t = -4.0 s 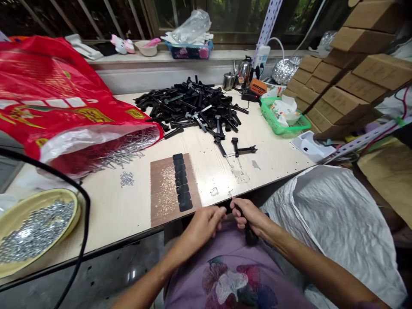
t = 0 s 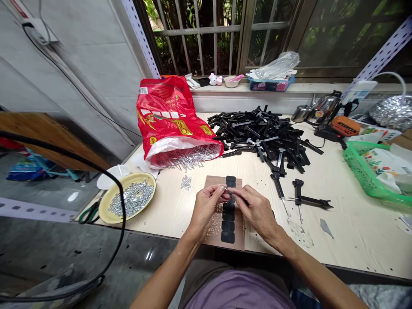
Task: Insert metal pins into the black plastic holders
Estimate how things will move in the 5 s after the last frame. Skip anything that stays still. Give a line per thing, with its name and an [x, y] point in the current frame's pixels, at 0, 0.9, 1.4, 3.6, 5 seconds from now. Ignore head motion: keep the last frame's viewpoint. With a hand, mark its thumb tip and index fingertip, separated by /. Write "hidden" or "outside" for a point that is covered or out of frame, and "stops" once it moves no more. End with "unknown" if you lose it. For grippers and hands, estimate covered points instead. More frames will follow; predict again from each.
black plastic holder with pin: [248, 201] [261, 206] [261, 207] [256, 183] [345, 201]
black plastic holder with pin: [315, 203] [315, 203] [315, 203] [315, 203] [349, 200]
left hand: [225, 188]/[227, 187] [227, 191]/[228, 190] [227, 189]/[228, 188] [215, 188]/[207, 179] [218, 187]/[208, 177]
right hand: [236, 197]/[228, 189] [238, 196]/[236, 195] [238, 196]/[235, 194] [235, 195]/[234, 199] [305, 177]/[309, 173]

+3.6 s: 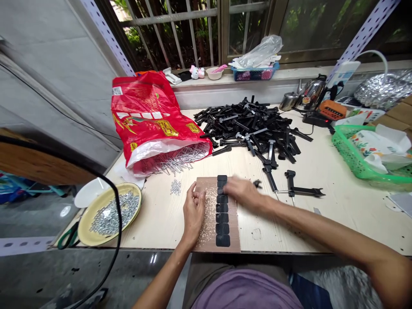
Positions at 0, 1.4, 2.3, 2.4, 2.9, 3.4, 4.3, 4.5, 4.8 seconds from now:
black plastic holder with pin: [245, 185] [337, 192] stops
black plastic holder with pin: [308, 191] [339, 187] [334, 186] stops
bunch of black plastic holders: hidden hidden hidden hidden [231, 145] [226, 147] [222, 153] [225, 150] [211, 148]
left hand: [204, 193]/[196, 184] [208, 191]/[197, 181] [238, 177]/[231, 171] [243, 167]/[238, 166] [242, 147]/[238, 147] [236, 142]/[234, 143] [229, 147]/[230, 149] [231, 145]/[230, 146] [223, 145]/[219, 148]
right hand: [226, 197]/[226, 201] [296, 169]/[300, 164] [269, 146]/[271, 145] [265, 149]/[267, 146] [257, 158]/[253, 160] [247, 144]/[247, 138] [255, 138]/[254, 130] [241, 145]/[239, 145] [238, 145]/[236, 142]

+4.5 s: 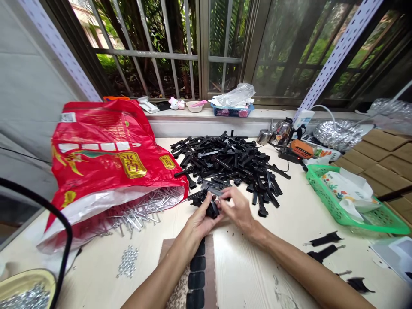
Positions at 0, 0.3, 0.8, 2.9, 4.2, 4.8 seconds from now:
bunch of black plastic holders: [205, 203] [188, 202] [197, 204] [137, 256] [133, 245] [82, 273]
left hand: [212, 196]/[212, 197] [202, 198]/[197, 200] [194, 208]/[197, 201] unknown
right hand: [224, 198]/[222, 198] [220, 190]/[218, 186] [205, 202]/[204, 197] [157, 259]/[147, 260] [207, 189]/[204, 187] [168, 207]/[172, 208]

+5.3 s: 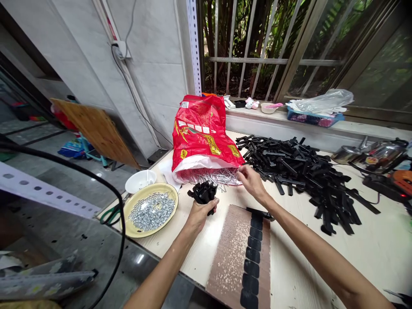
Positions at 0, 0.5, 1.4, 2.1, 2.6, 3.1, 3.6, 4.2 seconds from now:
bunch of black plastic holders: [204, 194] [207, 193] [203, 195] [193, 192] [205, 192] [214, 196] [200, 191] [199, 193]
left hand: [220, 200]/[216, 201] [223, 201]/[219, 199] [213, 201]/[210, 195] [212, 198]/[208, 195] [215, 199]/[213, 196] [218, 201]/[217, 194] [214, 196]/[210, 194] [217, 199]/[212, 200]
right hand: [237, 174]/[237, 170] [225, 182]/[224, 178] [235, 179]/[231, 181] [221, 183]/[224, 185] [233, 172]/[231, 172] [225, 184]/[223, 179] [219, 182]/[221, 184] [237, 192]/[237, 194]

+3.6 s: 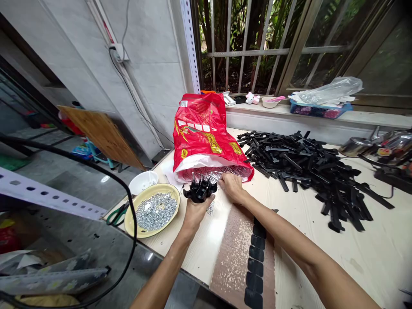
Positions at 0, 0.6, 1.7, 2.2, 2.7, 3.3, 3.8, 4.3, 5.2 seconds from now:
bunch of black plastic holders: [200, 191] [199, 193] [200, 190] [198, 189] [213, 189] [219, 188] [242, 180] [259, 181] [270, 186]
left hand: [214, 195]/[210, 194] [217, 199]/[212, 199] [213, 196]/[211, 192] [213, 197]/[210, 200] [215, 198]/[212, 193] [224, 196]/[221, 193] [250, 195]/[243, 180] [260, 189]/[254, 180] [268, 197]/[272, 180]
right hand: [220, 180]/[223, 182] [239, 190]/[239, 192] [223, 178]/[223, 178] [240, 185]/[238, 186] [235, 174]/[231, 173] [230, 180]/[222, 169] [243, 187]/[238, 170] [261, 180]/[257, 171] [269, 181]/[263, 171]

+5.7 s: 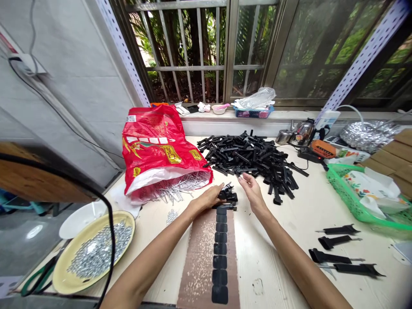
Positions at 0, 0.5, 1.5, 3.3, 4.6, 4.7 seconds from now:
black plastic holder with pin: hidden [249, 237] [224, 235] [253, 219] [249, 242] [251, 241]
left hand: [225, 199]/[228, 185] [253, 220]/[270, 212] [171, 227]/[172, 228] [206, 225]/[204, 217] [203, 225]/[201, 216] [203, 225]/[201, 216]
right hand: [241, 178]/[244, 173] [234, 198]/[231, 193] [212, 230]/[207, 226] [233, 219]/[233, 221] [229, 253]/[228, 254] [234, 251]/[233, 252]

